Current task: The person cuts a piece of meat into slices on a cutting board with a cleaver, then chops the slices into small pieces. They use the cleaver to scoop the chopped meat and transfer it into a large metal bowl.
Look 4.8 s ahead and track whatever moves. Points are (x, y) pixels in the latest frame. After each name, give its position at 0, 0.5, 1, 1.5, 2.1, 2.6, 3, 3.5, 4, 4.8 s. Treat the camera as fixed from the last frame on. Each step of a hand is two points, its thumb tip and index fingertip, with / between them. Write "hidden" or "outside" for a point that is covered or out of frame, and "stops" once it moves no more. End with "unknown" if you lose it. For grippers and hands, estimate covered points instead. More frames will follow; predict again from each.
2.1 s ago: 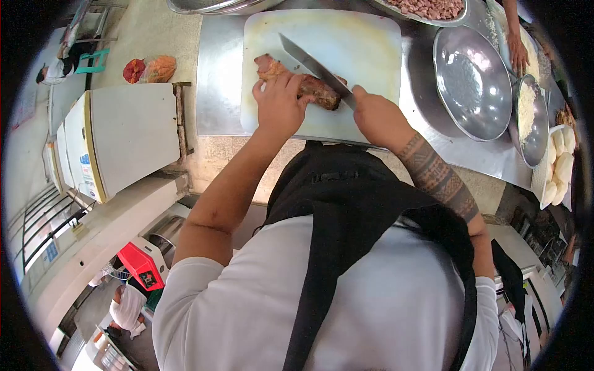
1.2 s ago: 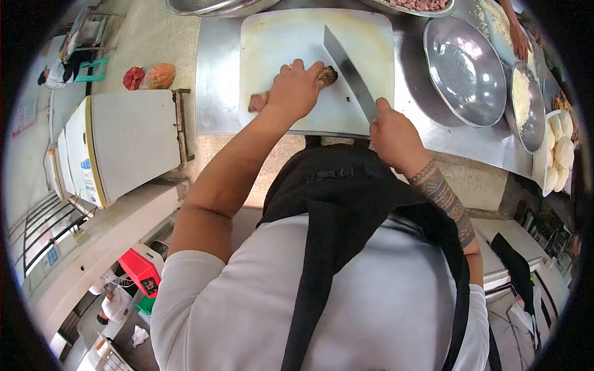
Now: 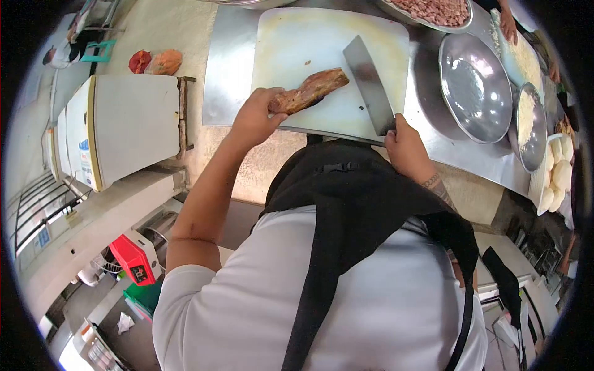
steel cleaver: (369, 85) (363, 77) (364, 84) (364, 78) (360, 67) (372, 87) (363, 91) (356, 76) (364, 86) (372, 109)
long piece of cooked meat: (310, 91) (338, 77) (342, 79) (342, 77) (329, 77) (337, 82) (337, 81) (324, 83) (302, 87) (330, 79)
left hand: (285, 116)/(281, 91) (336, 95)/(319, 76) (335, 77)/(336, 55) (332, 76)/(338, 58) (317, 83)/(321, 58) (327, 89)/(342, 69) (331, 90)/(345, 72) (314, 100)/(321, 78) (312, 120)/(306, 92) (346, 98)/(336, 75)
right hand: (389, 133)/(394, 122) (384, 124)/(388, 112) (386, 142)/(392, 133) (386, 133)/(390, 122) (377, 112)/(383, 106) (389, 137)/(395, 132) (379, 147)/(385, 139) (373, 122)/(380, 116) (381, 132)/(387, 125) (396, 162)/(402, 156)

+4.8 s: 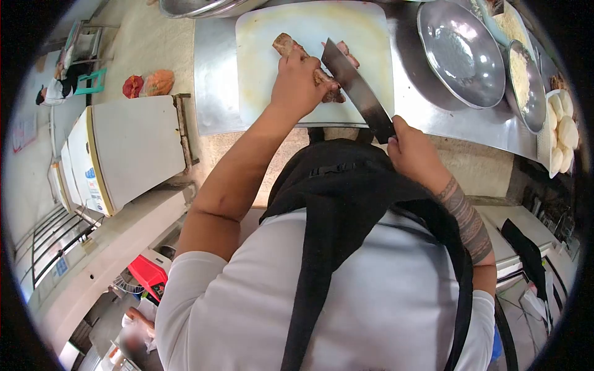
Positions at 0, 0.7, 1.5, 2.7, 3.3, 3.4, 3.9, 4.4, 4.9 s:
steel cleaver: (358, 91) (338, 82) (354, 50) (337, 26) (386, 72) (383, 70) (348, 43) (373, 50) (375, 64)
long piece of cooked meat: (310, 69) (302, 69) (282, 81) (281, 67) (285, 80) (287, 82) (302, 56) (314, 57) (339, 55)
small meat trimmings: (348, 55) (348, 55) (348, 55) outside hidden hidden hidden hidden hidden
left hand: (331, 85)/(317, 64) (329, 94)/(316, 69) (288, 102)/(272, 91) outside (257, 63)/(280, 49) (267, 74)/(283, 54) (296, 85)/(281, 70) (307, 72)/(294, 67) (354, 62)/(325, 50)
right hand: (392, 140)/(398, 133) (365, 125)/(371, 118) (379, 99)/(383, 92) (353, 66)/(352, 59) (406, 115)/(405, 106) (403, 113)/(404, 102) (374, 88)/(377, 82) (389, 96)/(390, 91) (394, 125)/(397, 106)

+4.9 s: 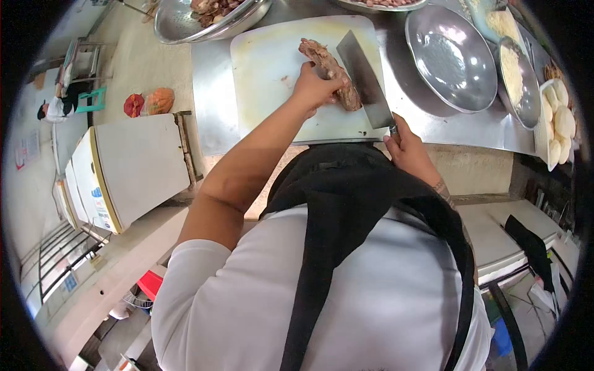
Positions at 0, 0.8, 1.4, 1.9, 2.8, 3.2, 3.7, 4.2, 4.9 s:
steel cleaver: (366, 81) (371, 83) (375, 64) (384, 71) (374, 62) (368, 64) (352, 60) (310, 62) (305, 74)
long piece of cooked meat: (331, 73) (336, 72) (315, 73) (315, 73) (322, 78) (311, 80) (310, 84) (308, 89) (286, 92)
left hand: (346, 80)/(318, 68) (348, 83)/(326, 67) (304, 79)/(277, 65) (361, 95)/(365, 88) (298, 64)/(315, 52) (288, 103)/(282, 82) (289, 112)/(279, 102) (298, 118)/(282, 107) (270, 102)/(262, 86)
right hand: (387, 139)/(390, 119) (396, 136)/(399, 125) (393, 125)/(398, 114) (397, 128)/(404, 119) (384, 121)/(392, 111) (374, 126)/(383, 112) (374, 114)/(381, 103) (359, 118)/(358, 101) (344, 116)/(348, 102)

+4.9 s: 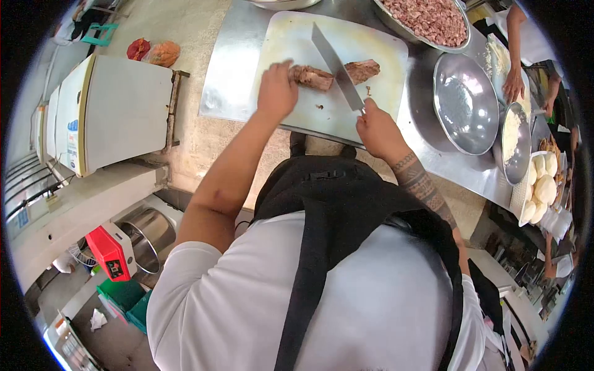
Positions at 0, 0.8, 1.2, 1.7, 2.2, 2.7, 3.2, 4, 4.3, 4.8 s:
steel cleaver: (338, 69) (344, 84) (314, 61) (329, 70) (312, 63) (320, 61) (314, 69) (334, 92) (364, 76) (372, 93)
left hand: (292, 82)/(291, 65) (318, 81)/(307, 60) (314, 81)/(305, 58) (314, 84)/(302, 60) (313, 81)/(302, 60) (304, 76)/(299, 60) (293, 69)/(296, 61) (296, 72)/(294, 61) (303, 73)/(309, 43) (284, 86)/(289, 75)
right hand: (360, 119)/(367, 107) (378, 142)/(384, 134) (346, 108)/(349, 100) (363, 125)/(369, 119) (346, 110)/(348, 102) (350, 113)/(356, 105) (353, 119)/(355, 110) (369, 142)/(371, 133) (372, 141)/(379, 130) (375, 156)/(381, 145)

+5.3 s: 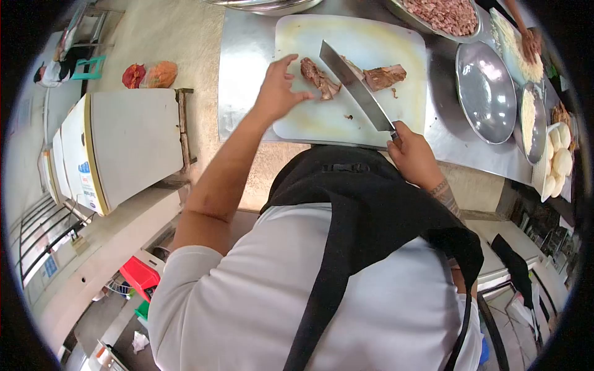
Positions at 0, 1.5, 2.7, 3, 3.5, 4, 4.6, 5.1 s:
steel cleaver: (357, 87) (322, 73) (301, 62) (320, 71) (325, 79) (295, 59) (354, 64) (382, 62)
long piece of cooked meat: (319, 79) (318, 78) (315, 77) (314, 80) (315, 81) (315, 78) (332, 77) (333, 78)
left hand: (312, 98)/(295, 57) (304, 74)/(301, 63) (303, 71)/(298, 66) (304, 71)/(299, 67) (302, 71)/(297, 67) (300, 75)/(298, 67) (308, 60)/(300, 45) (342, 99)/(355, 84)
right hand: (391, 143)/(395, 134) (367, 126)/(368, 113) (347, 111)/(347, 100) (363, 117)/(364, 105) (372, 129)/(374, 118) (339, 103)/(341, 90) (383, 125)/(388, 116) (398, 129)/(400, 119)

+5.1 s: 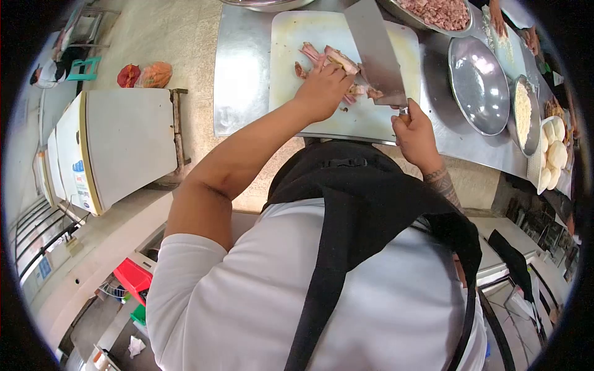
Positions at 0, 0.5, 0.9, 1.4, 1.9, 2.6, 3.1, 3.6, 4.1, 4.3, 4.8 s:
steel cleaver: (377, 54) (397, 62) (318, 39) (333, 46) (385, 79) (376, 70) (376, 70) (367, 68) (352, 57) (336, 49) (335, 55)
long piece of cooked meat: (329, 71) (336, 64) (311, 72) (309, 65) (327, 71) (341, 66) (342, 62) (342, 64) stops
left hand: (337, 91)/(350, 77) (322, 72)/(331, 59) (298, 73)/(317, 58) (299, 83)/(302, 53) (322, 88)/(328, 58) (346, 70)/(339, 57) (326, 88)/(323, 82) (334, 67)/(329, 60) (338, 70)/(331, 62) (335, 72)/(328, 60) (330, 74)/(324, 64)
right hand: (394, 119)/(395, 110) (405, 126)/(404, 117) (355, 90)/(353, 74) (371, 105)/(374, 91) (390, 145)/(393, 136) (397, 120)/(404, 119) (405, 116)/(409, 110) (402, 113)/(407, 107) (387, 104)/(393, 102) (367, 94)/(373, 91) (367, 101)/(372, 97)

